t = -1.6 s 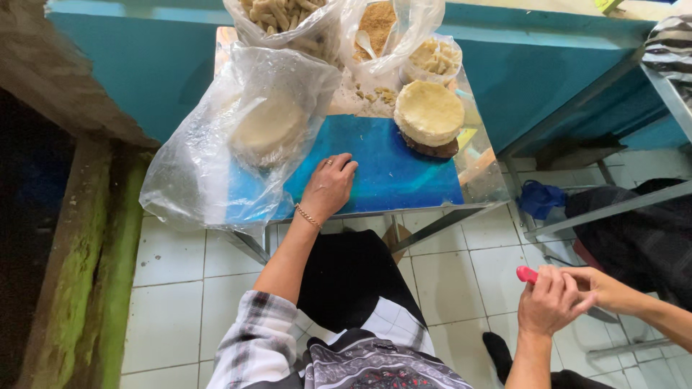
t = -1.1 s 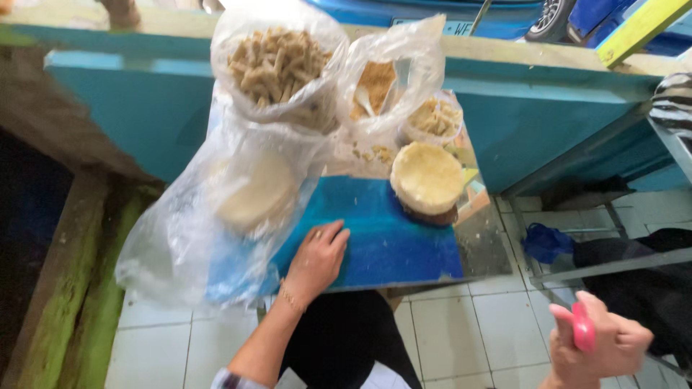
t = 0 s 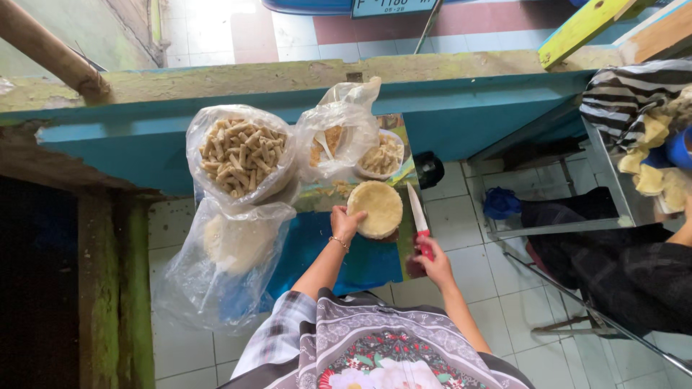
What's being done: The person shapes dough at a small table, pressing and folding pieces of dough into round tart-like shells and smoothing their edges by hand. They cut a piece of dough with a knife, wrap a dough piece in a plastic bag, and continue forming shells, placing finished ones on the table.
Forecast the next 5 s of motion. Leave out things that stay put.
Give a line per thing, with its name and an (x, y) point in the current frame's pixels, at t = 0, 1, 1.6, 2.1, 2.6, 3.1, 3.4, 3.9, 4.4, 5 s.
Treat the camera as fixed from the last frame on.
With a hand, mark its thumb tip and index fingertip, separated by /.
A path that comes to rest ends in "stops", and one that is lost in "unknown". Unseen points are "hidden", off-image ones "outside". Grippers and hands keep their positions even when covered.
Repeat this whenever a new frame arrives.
red-handled knife: (419, 224) (391, 219) (367, 244) (360, 243) (361, 246) (361, 241) (360, 237) (357, 233) (368, 255) (370, 261)
stack of dough sheets: (374, 209) (352, 236) stops
round wooden cutting board: (381, 234) (363, 262) hidden hidden hidden hidden hidden hidden hidden hidden
left hand: (369, 209)/(347, 206) (345, 233)/(332, 230) (341, 237)/(326, 227) (334, 236)/(325, 230) (342, 242)/(359, 222) (341, 244)/(363, 222) (343, 243)/(364, 221) (344, 244)/(365, 220) (365, 241)/(376, 222) (372, 247)/(374, 227)
right hand: (417, 248)/(420, 230) (378, 227)/(377, 216) (372, 266)/(376, 254) (366, 269)/(374, 264) (365, 264)/(375, 263) (363, 257)/(374, 255) (361, 251)/(372, 250) (361, 248)/(370, 247) (364, 262)/(376, 260) (367, 271)/(379, 271)

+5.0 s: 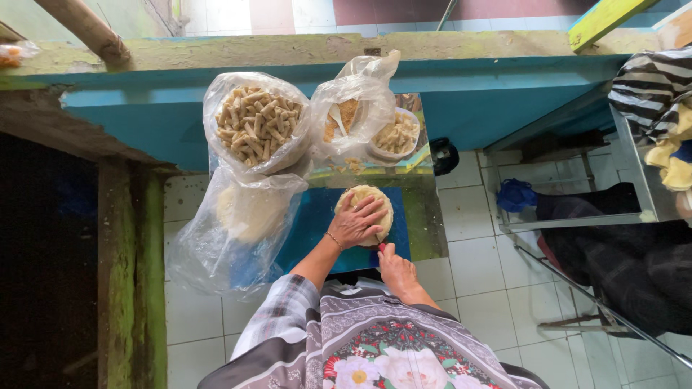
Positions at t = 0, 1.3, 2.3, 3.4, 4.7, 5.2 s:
red-handled knife: (379, 242) (378, 226) (370, 218) (376, 227) (375, 215) (362, 200)
left hand: (382, 228)/(386, 208) (363, 222)/(351, 195) (364, 222)/(351, 194) (365, 220)/(354, 190) (363, 204)/(347, 180) (364, 207)/(348, 183)
right hand: (376, 251)/(388, 252) (386, 254)/(396, 253) (373, 236)/(384, 236) (381, 253)/(394, 252) (382, 239)/(392, 237) (369, 223)/(380, 223)

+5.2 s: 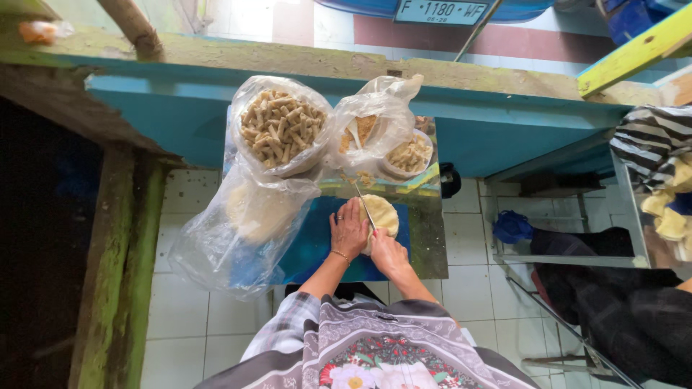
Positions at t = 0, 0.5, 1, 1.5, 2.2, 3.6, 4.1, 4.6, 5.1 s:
red-handled knife: (368, 214) (394, 278) (423, 230) (408, 207) (408, 207) (419, 231) (371, 223) (371, 226) (373, 234)
stack of dough sheets: (373, 221) (372, 226) (374, 227) (374, 225) (351, 233) (322, 251) stops
cut portion of dough sheets: hidden hidden hidden hidden (390, 225) (370, 222) (366, 221) (365, 222) (371, 222)
left hand: (368, 220)/(355, 195) (369, 220)/(356, 195) (366, 215)/(346, 195) (365, 217)/(338, 206) (342, 222)/(334, 213) (356, 224)/(356, 209) (352, 220)/(347, 207) (347, 222)/(343, 206) (358, 227)/(377, 222)
right hand: (372, 237)/(382, 238) (402, 308)/(414, 308) (419, 248)/(434, 247) (367, 207)/(382, 192) (384, 211)/(387, 199) (416, 253)/(423, 239) (373, 255)/(380, 246) (368, 254)/(377, 251) (368, 251)/(377, 249)

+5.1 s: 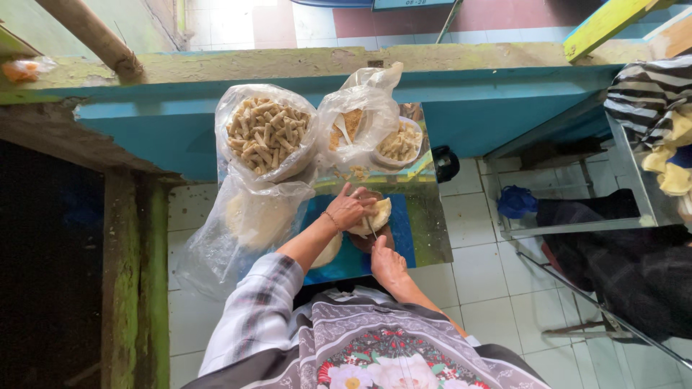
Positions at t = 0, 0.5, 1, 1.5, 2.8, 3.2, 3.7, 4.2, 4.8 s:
red-handled knife: (371, 227) (369, 222) (369, 226) (372, 233) (417, 224) (373, 225) stops
cut portion of dough sheets: (371, 215) (370, 214) (372, 217) (371, 211) (368, 210) (364, 212) (366, 213) (349, 211) (348, 217)
left hand: (359, 221)/(377, 214) (358, 218)/(376, 212) (361, 227)/(379, 215) (361, 213)/(379, 206) (358, 210)/(357, 192) (363, 216)/(340, 197) (361, 218)/(347, 205) (348, 211)/(345, 201) (345, 210)/(348, 200)
right hand: (371, 244)/(380, 242) (371, 241)/(380, 239) (371, 241)/(381, 239) (381, 253)/(390, 249) (428, 243)/(439, 240) (369, 202)/(372, 178) (375, 213)/(381, 199) (395, 208)/(390, 197) (362, 224)/(355, 210)

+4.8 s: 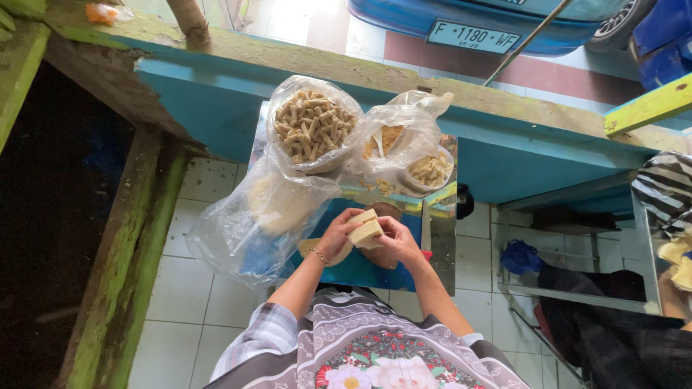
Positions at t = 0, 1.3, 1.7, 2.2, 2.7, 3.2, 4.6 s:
red-handled knife: (426, 240) (426, 240) (426, 240) (426, 240) (426, 240) (444, 234) (396, 236)
stack of dough sheets: (330, 253) (330, 253) (338, 249) (338, 254) (368, 258) (381, 227) (383, 227)
cut portion of dough sheets: (364, 228) (358, 222) (341, 189) (342, 182) stops
left hand: (363, 221)/(367, 211) (345, 223)/(345, 211) (335, 242)/(330, 231) (338, 251)/(332, 234) (358, 262)/(356, 250) (374, 227)/(363, 217) (369, 230)/(390, 225)
right hand: (375, 238)/(372, 222) (359, 218)/(351, 202) (337, 176)/(336, 169) (338, 242)/(336, 216) (376, 254)/(376, 240) (405, 244)/(425, 235) (378, 257)/(389, 258)

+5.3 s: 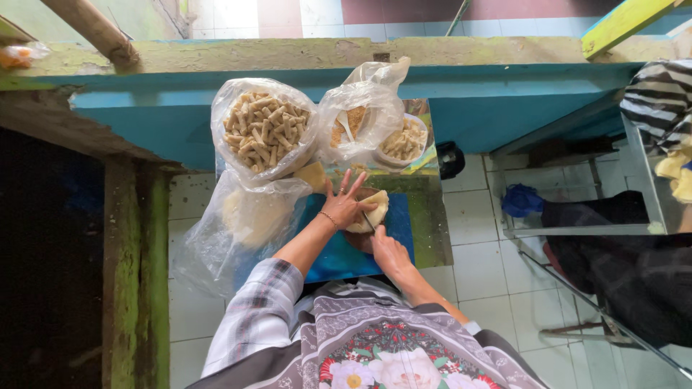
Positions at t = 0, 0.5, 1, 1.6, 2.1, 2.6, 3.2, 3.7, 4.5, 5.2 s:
red-handled knife: (369, 221) (375, 232) (369, 224) (416, 273) (411, 209) (406, 228) stops
stack of dough sheets: (369, 211) (370, 212) (371, 211) (376, 218) (370, 220) (369, 228) (335, 232) (332, 230) (333, 233) (332, 247)
left hand: (355, 223)/(375, 208) (355, 222)/(376, 208) (358, 215)/(379, 205) (364, 221)/(385, 212) (363, 226)/(343, 217) (362, 229)/(347, 223) (330, 228)/(327, 218) (325, 227)/(325, 215) (339, 238)/(325, 220) (282, 276)/(272, 273)
right hand: (373, 240)/(382, 238) (378, 248)/(385, 244) (375, 237)/(380, 233) (429, 295)/(438, 290) (399, 210)/(413, 192) (380, 220)/(382, 198) (383, 221)/(395, 205) (379, 224)/(375, 210) (340, 233)/(339, 212) (337, 241)/(325, 237)

